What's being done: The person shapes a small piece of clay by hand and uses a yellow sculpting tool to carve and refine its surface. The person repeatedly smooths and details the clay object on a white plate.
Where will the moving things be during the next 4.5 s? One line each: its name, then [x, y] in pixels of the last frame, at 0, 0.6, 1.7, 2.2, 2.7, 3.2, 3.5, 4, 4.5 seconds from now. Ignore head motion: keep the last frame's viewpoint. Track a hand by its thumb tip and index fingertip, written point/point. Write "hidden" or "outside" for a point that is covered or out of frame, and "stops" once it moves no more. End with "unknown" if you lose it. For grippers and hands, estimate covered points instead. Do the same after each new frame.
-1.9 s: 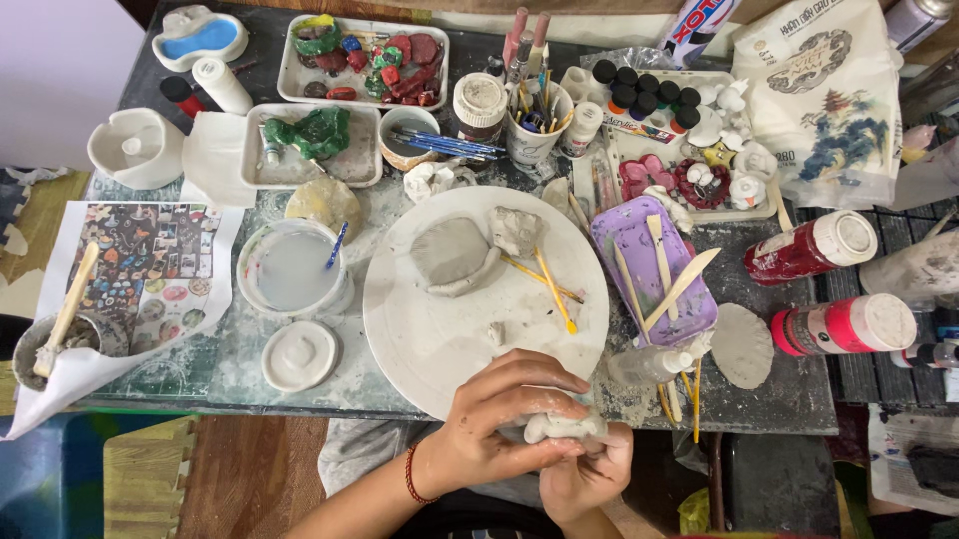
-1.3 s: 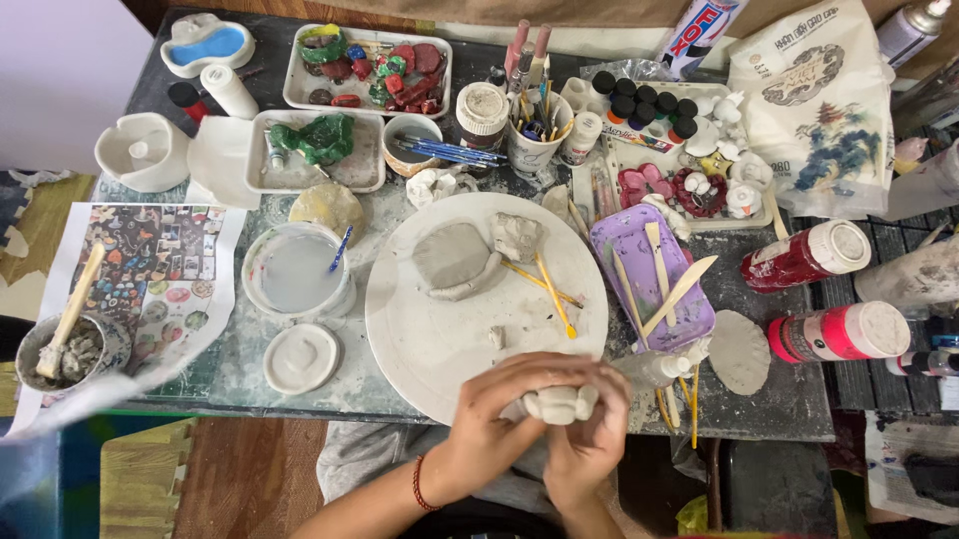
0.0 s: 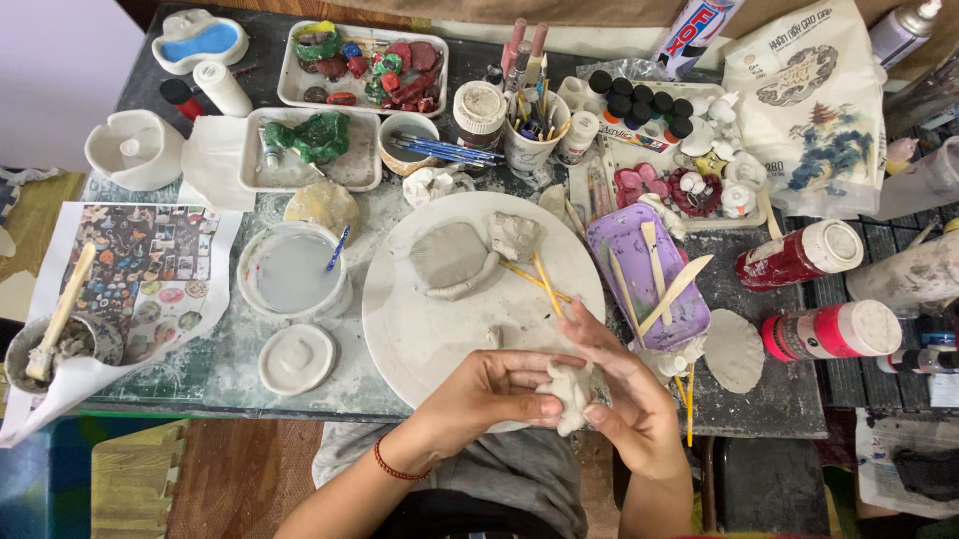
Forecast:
small gray clay animal figure: [571, 394] [482, 337] [525, 357] [535, 350] [541, 360] [533, 356] [534, 383] [540, 383] [512, 346]
small clear spray bottle: [668, 364] [668, 364] [637, 432] [611, 439] [627, 441] [654, 374] [625, 423] [624, 467] [663, 376]
left hand: [552, 411]/[571, 369] [497, 352]/[483, 314] [534, 361]/[540, 343] [551, 375]/[550, 323] [560, 390]/[550, 328] [552, 378]/[551, 330] [533, 398]/[552, 328] [529, 397]/[557, 335] [535, 367]/[515, 317]
right hand: [588, 405]/[582, 346] [553, 321]/[583, 308] [644, 435]/[702, 359] [579, 427]/[618, 403] [594, 429]/[649, 422] [626, 359]/[686, 348] [600, 421]/[615, 394] [592, 461]/[601, 435] [639, 358]/[698, 358]

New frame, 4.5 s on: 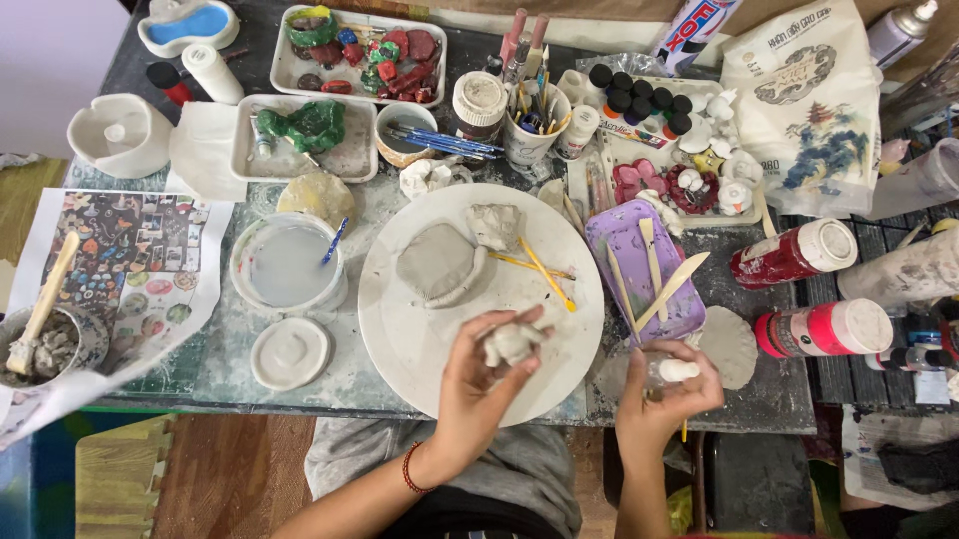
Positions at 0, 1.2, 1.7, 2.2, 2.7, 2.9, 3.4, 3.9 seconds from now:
small clear spray bottle: [661, 373] [625, 361] stops
yellow sculpting tool: [547, 275] [579, 390] [560, 400] [553, 407] [548, 417] [541, 421] [530, 426] [527, 420]
left hand: [533, 364]/[514, 314] [531, 373]/[523, 315] [530, 379]/[529, 326] [524, 380]/[530, 329] [522, 384]/[529, 330] [524, 390]/[535, 334] stops
right hand: [636, 354]/[695, 354] [571, 381]/[586, 381] [544, 384]/[571, 383] [535, 385]/[555, 385] [531, 391]/[551, 394] [526, 392]/[543, 395] [520, 395]/[535, 404] [514, 395]/[530, 402]

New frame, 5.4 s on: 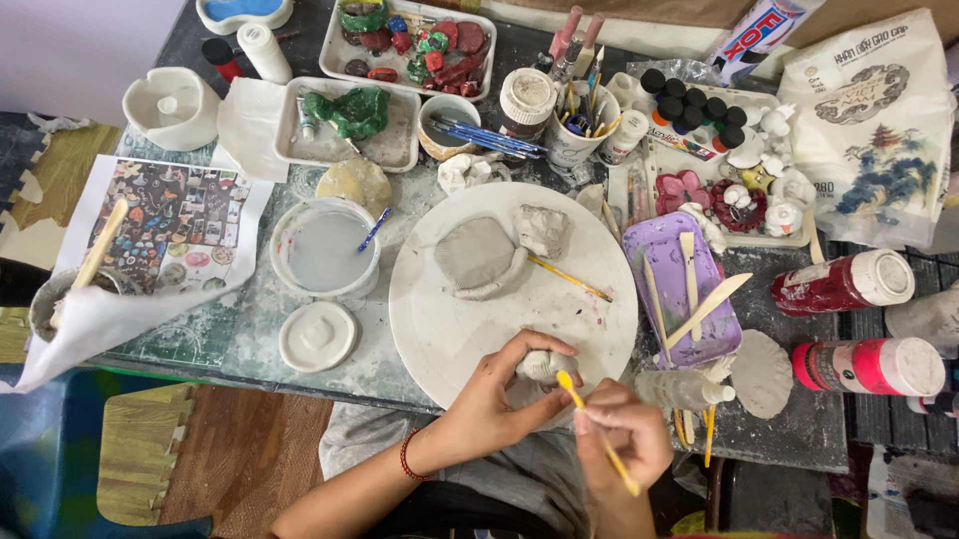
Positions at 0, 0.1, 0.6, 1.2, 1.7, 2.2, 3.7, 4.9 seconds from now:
small gray clay animal figure: [545, 367] [545, 373] [555, 385] [551, 385] [551, 388] [549, 396] stops
yellow sculpting tool: [598, 431] [619, 416] [649, 420] [646, 416] [644, 402] [627, 390] [621, 386] [683, 410]
left hand: [562, 398]/[568, 355] [568, 393]/[572, 361] [570, 411]/[580, 376] [575, 410]/[581, 379] [572, 409]/[580, 379] [569, 418]/[579, 389] [560, 424]/[581, 394] [572, 413]/[581, 376]
right hand: [582, 410]/[599, 411] [602, 408]/[618, 404] [631, 405]/[645, 410] [631, 399]/[643, 404] [631, 384]/[642, 392] [614, 375]/[627, 389] [604, 375]/[614, 389] [663, 423]/[653, 421]

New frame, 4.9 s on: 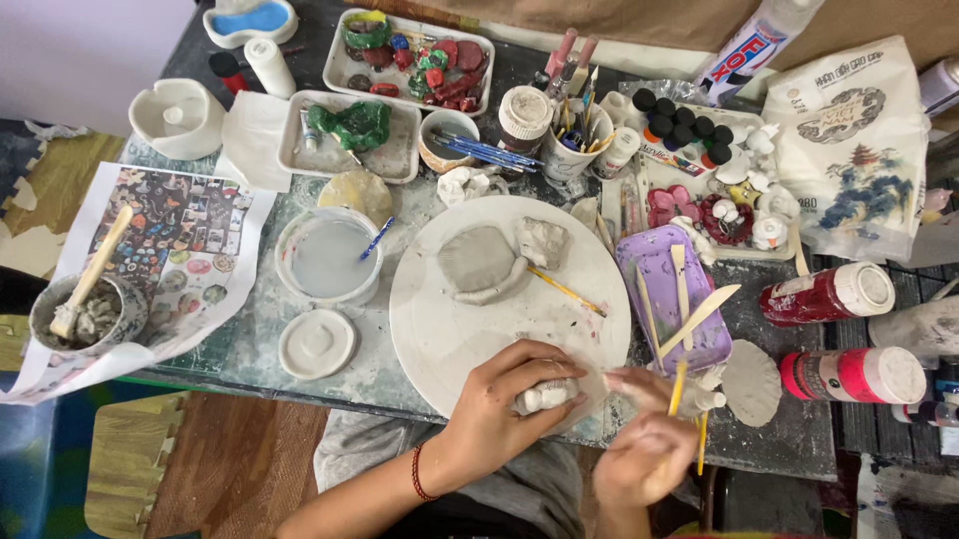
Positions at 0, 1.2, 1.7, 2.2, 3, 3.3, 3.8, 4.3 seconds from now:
small gray clay animal figure: [547, 395] [565, 381] [564, 371] [559, 374] stops
yellow sculpting tool: [674, 404] [625, 382] [672, 413] [619, 432] [599, 445] [586, 435] [592, 434] [639, 407]
left hand: [568, 409]/[576, 372] [562, 426]/[566, 333] [566, 420]/[574, 348] [567, 408]/[567, 347] [558, 401]/[567, 349] stops
right hand: [655, 418]/[646, 416] [598, 383]/[614, 385] [700, 438]/[649, 388] [615, 424]/[640, 427] [589, 427]/[617, 434] [573, 424]/[600, 430] [584, 424]/[607, 428] [640, 402]/[649, 400]

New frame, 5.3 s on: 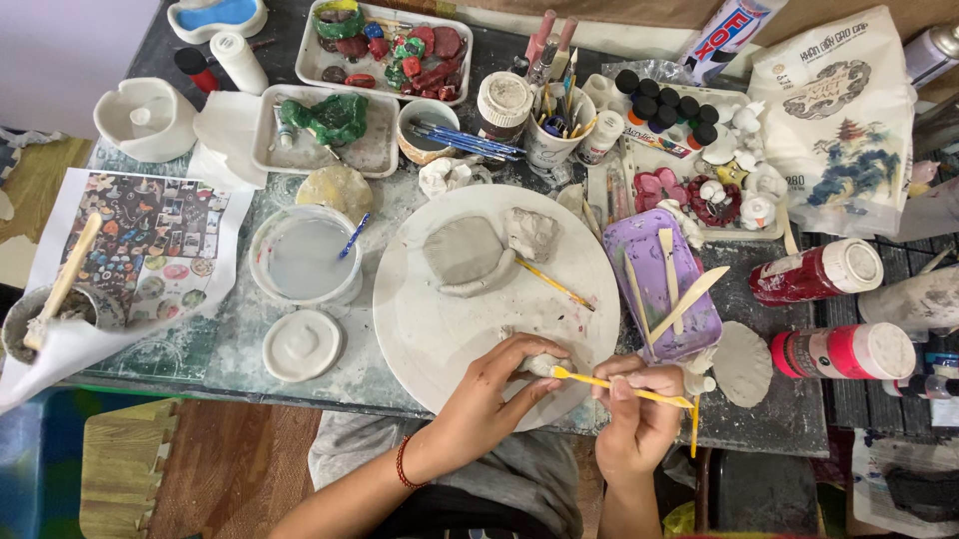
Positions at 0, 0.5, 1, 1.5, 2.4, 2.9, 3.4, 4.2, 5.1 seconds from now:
small gray clay animal figure: [545, 364] [543, 373] [546, 379] [549, 377] [548, 382] [546, 385] [548, 380] [550, 384] [545, 365]
yellow sculpting tool: [623, 388] [637, 384] [641, 388] [618, 411] [630, 403] [626, 398] [638, 389] [628, 395] [611, 399]
left hand: [556, 388]/[563, 352] [555, 395]/[563, 363] [557, 401]/[564, 369] [554, 402]/[569, 365] [554, 402]/[567, 371] [551, 399]/[570, 373] [550, 402]/[564, 362] [547, 405]/[564, 365] [557, 390]/[562, 341]
right hand: [624, 380]/[635, 381] [634, 377]/[643, 376] [638, 379]/[645, 380] [619, 404]/[626, 398] [621, 395]/[633, 391] [625, 393]/[636, 390] [637, 379]/[640, 380] [625, 387]/[630, 389] [609, 397]/[629, 394]

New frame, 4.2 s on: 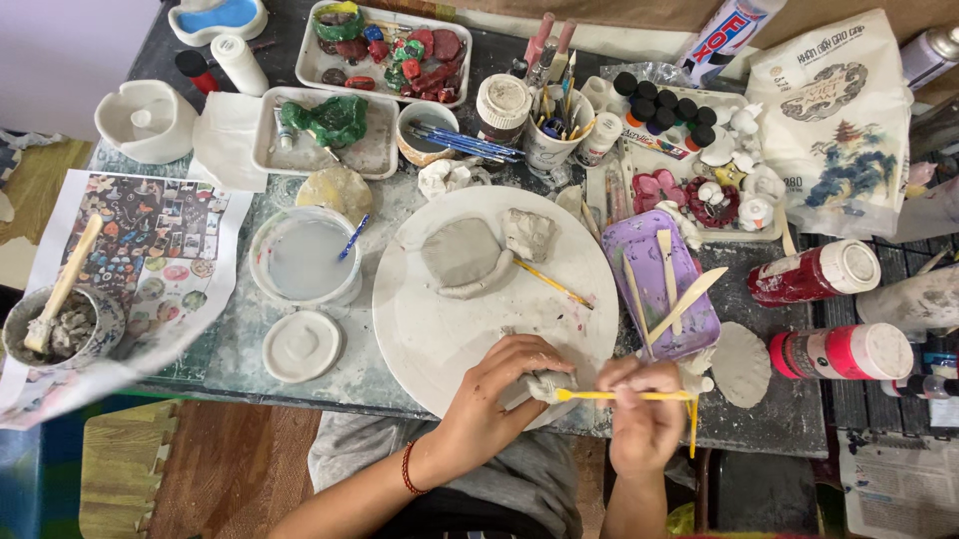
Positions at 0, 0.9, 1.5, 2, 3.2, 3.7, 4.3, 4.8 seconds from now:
small gray clay animal figure: [548, 385] [544, 365] [550, 357] [546, 363] stops
yellow sculpting tool: [626, 395] [610, 399] [645, 396] [630, 411] [573, 424] [578, 412] [557, 422] [618, 396]
left hand: [546, 405]/[563, 366] [556, 391]/[560, 341] [555, 396]/[556, 332] [556, 389]/[545, 335] [549, 378]/[555, 335] [553, 375]/[553, 331] [552, 378]/[550, 329] [554, 383]/[557, 338]
right hand: [624, 387]/[629, 389] [608, 397]/[628, 394] [645, 389]/[660, 392] [630, 406]/[647, 404] [564, 417]/[570, 425] [565, 410]/[571, 405] [552, 421]/[562, 416] [620, 397]/[635, 398]

